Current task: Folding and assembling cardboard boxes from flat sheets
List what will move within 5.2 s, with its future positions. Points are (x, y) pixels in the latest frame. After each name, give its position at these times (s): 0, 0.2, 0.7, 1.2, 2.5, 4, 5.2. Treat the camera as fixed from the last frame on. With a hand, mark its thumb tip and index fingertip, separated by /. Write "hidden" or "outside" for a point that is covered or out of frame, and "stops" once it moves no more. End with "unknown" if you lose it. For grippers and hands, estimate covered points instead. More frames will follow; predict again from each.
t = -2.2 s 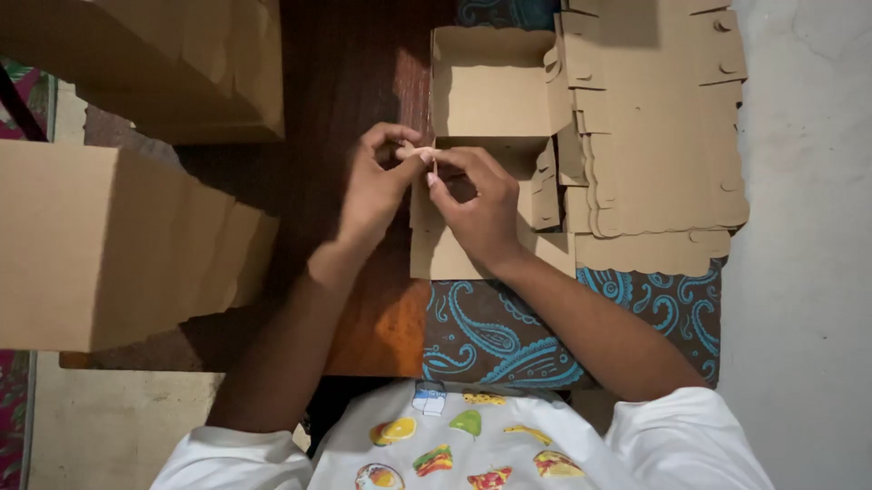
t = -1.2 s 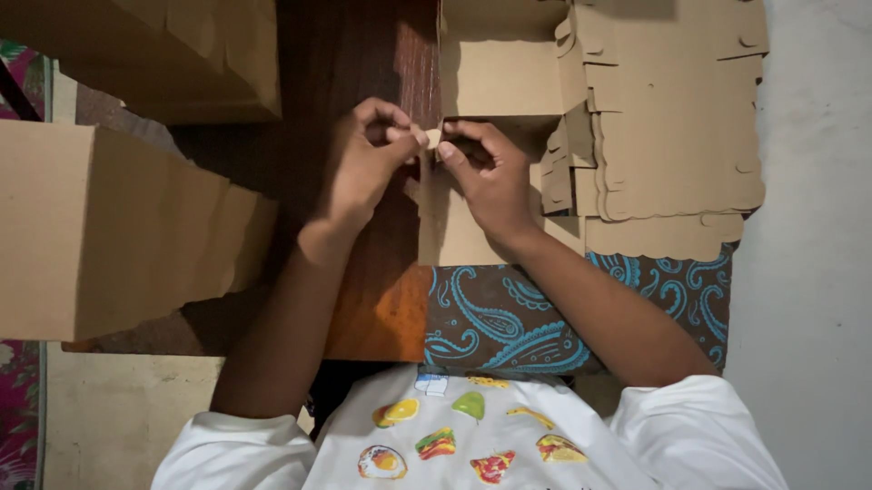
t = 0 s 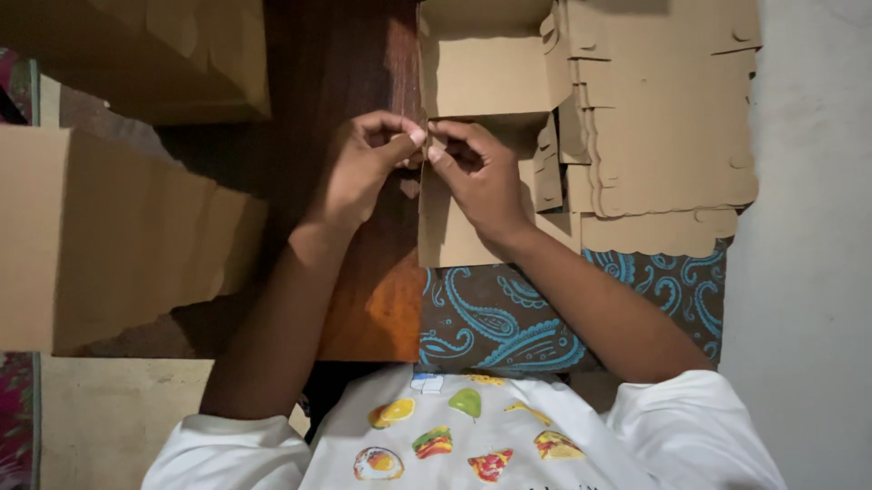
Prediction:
folded cardboard clamshell box: (490, 120) (490, 120) (489, 122) (483, 118) (483, 107) (483, 106) (477, 103)
left hand: (423, 133)/(419, 128) (427, 138)/(421, 132) (426, 132)/(416, 129) (427, 138)/(412, 121) (525, 195)/(516, 201) (538, 200)/(536, 177) (523, 192)/(525, 161)
right hand: (428, 149)/(430, 126) (428, 149)/(430, 125) (426, 153)/(422, 138) (445, 171)/(433, 157) (539, 178)/(543, 136) (536, 188)/(548, 130) (534, 184)/(542, 160)

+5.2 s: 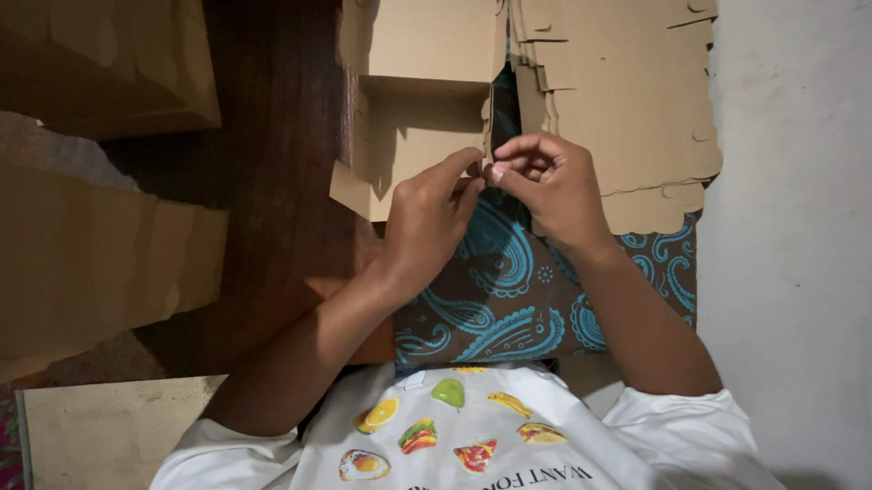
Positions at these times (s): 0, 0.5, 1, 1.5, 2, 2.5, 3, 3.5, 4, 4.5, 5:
folded cardboard clamshell box: (426, 93) (426, 93) (415, 96) (424, 88) (440, 83) (446, 106) (454, 83) (454, 77) stops
left hand: (481, 181)/(480, 150) (480, 183)/(492, 156) (482, 181)/(480, 141) (418, 138)/(408, 136) (393, 151)/(375, 169) (362, 144)/(364, 154) (384, 146)/(384, 157) (388, 152)/(383, 155) (387, 151)/(380, 155) (389, 145)/(389, 149) (394, 141)/(386, 155)
right hand: (494, 172)/(500, 147) (488, 167)/(492, 148) (484, 167)/(491, 153) (501, 159)/(505, 150) (379, 226)/(391, 190) (389, 224)/(393, 222) (395, 163)/(399, 151) (400, 169)/(389, 143) (400, 163)/(398, 135) (399, 160)/(389, 144) (402, 160)/(403, 133)

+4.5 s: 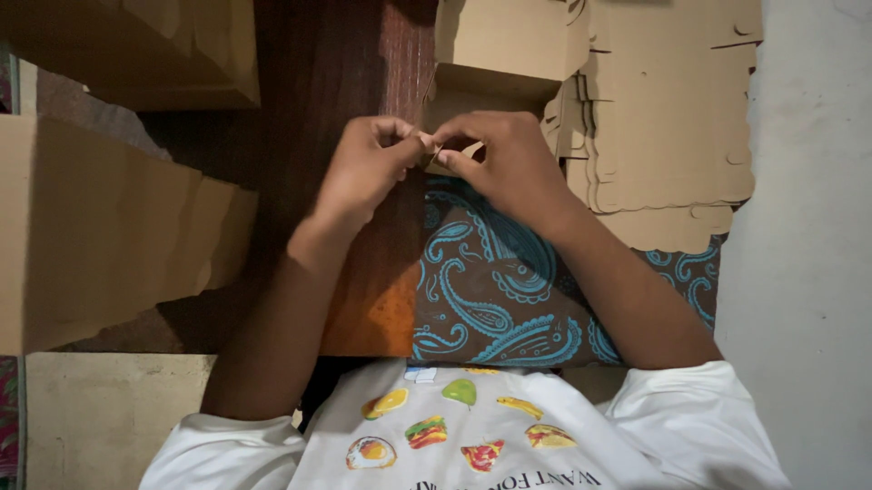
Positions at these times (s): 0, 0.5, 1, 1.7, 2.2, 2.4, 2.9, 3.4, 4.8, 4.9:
folded cardboard clamshell box: (503, 76) (506, 75) (507, 75) (507, 77) (507, 78) (511, 88) (507, 90) (492, 75) (485, 115) (483, 116)
left hand: (426, 142)/(426, 146) (433, 138)/(424, 151) (420, 138)/(421, 141) (431, 142)/(432, 143) (435, 150)/(430, 145) (432, 145)/(425, 138) (401, 94)/(392, 93) (426, 49)/(415, 44) (430, 162)/(429, 76) (428, 158)/(430, 75)
right hand: (440, 158)/(432, 142) (442, 158)/(447, 131) (443, 154)/(446, 131) (442, 155)/(439, 131) (439, 153)/(433, 143) (441, 157)/(431, 154) (601, 16)/(624, 24) (577, 43)/outside (567, 134)/(543, 105) (566, 136)/(542, 112)

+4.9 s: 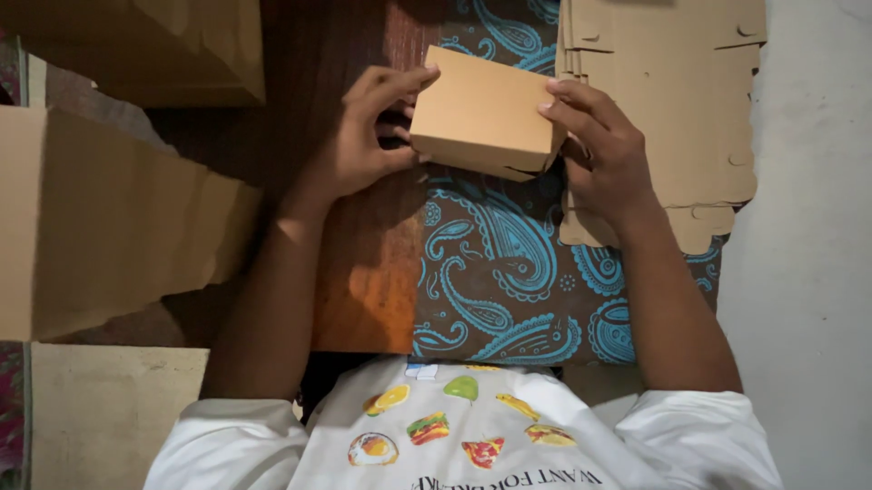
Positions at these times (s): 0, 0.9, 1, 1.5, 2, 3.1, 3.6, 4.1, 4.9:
folded cardboard clamshell box: (485, 113) (483, 102) (482, 103) (480, 103) (484, 90) hidden hidden hidden hidden
left hand: (430, 155)/(432, 72) (441, 155)/(445, 79) (442, 161)/(445, 83) (437, 137)/(441, 84) (428, 121)/(432, 74) (422, 110)/(426, 79) (419, 111)/(428, 84) (431, 113)/(442, 92) (434, 115)/(441, 93)
right hand: (567, 134)/(543, 110) (536, 156)/(532, 116) (522, 173)/(531, 119) (532, 155)/(535, 121) (537, 154)/(540, 110) outside outside (691, 1)/(729, 14) (607, 156)/(623, 99)

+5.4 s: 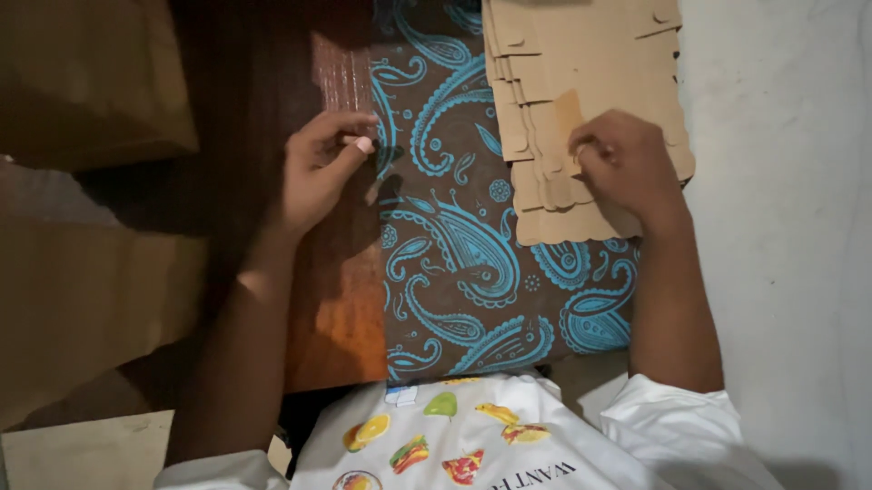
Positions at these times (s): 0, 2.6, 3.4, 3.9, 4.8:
flat die-cut cardboard sheet: (599, 82) outside (406, 172) (418, 186) (419, 193)
left hand: (367, 139)/(371, 115) (465, 64)/(474, 46) (338, 121)/(326, 44) (370, 107)/(331, 32) (398, 127)/(336, 36)
right hand: (589, 145)/(575, 136) outside/(851, 16) (498, 81)/(481, 88) (481, 64)/(474, 8) (463, 88)/(473, 27)

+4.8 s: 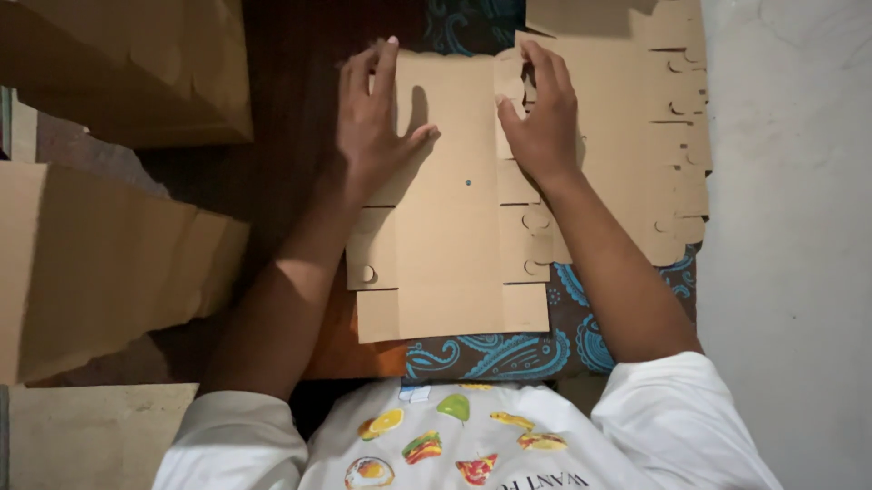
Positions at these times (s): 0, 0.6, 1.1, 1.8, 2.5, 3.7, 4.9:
flat die-cut cardboard sheet: (450, 195) (449, 195) (449, 194) (443, 177) (443, 181) (444, 177) (440, 173)
left hand: (435, 130)/(392, 39) (433, 129)/(416, 81) (431, 130)/(418, 87) (386, 88)/(363, 84) (404, 121)/(413, 114) (364, 143)/(377, 136) (375, 148)/(354, 146)
right hand: (504, 98)/(521, 42) (505, 105)/(491, 58) (502, 108)/(489, 69) (512, 88)/(526, 62) (486, 124)/(471, 103) (529, 142)/(531, 133) (529, 141)/(541, 60)

